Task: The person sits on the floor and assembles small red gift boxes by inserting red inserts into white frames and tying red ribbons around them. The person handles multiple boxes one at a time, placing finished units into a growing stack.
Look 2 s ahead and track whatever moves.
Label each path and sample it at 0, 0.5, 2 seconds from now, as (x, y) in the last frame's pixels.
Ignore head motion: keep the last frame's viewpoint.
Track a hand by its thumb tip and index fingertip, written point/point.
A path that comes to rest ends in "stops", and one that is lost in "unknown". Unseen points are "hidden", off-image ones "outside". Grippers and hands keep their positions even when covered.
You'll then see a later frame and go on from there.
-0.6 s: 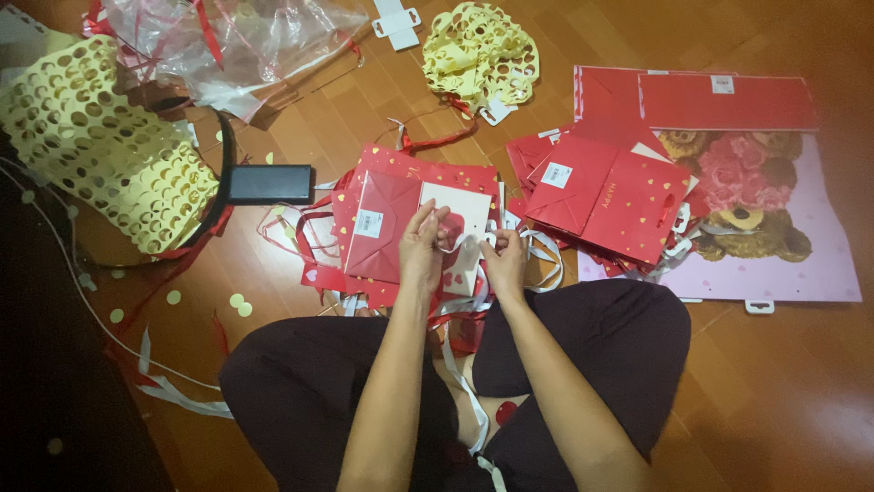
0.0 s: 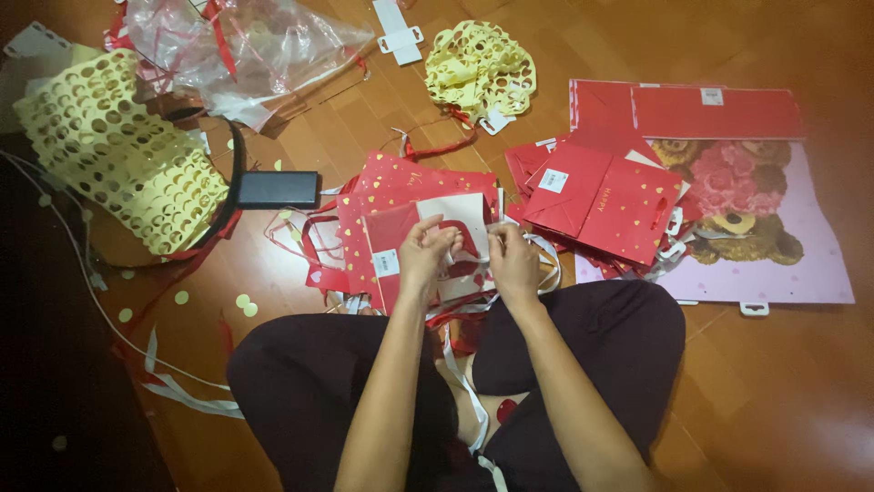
red and white paper gift bag: (429, 251) (519, 258) outside
left hand: (450, 233)/(441, 217) (514, 284)/(502, 270) outside
right hand: (490, 235)/(492, 229) (599, 282)/(564, 266) outside

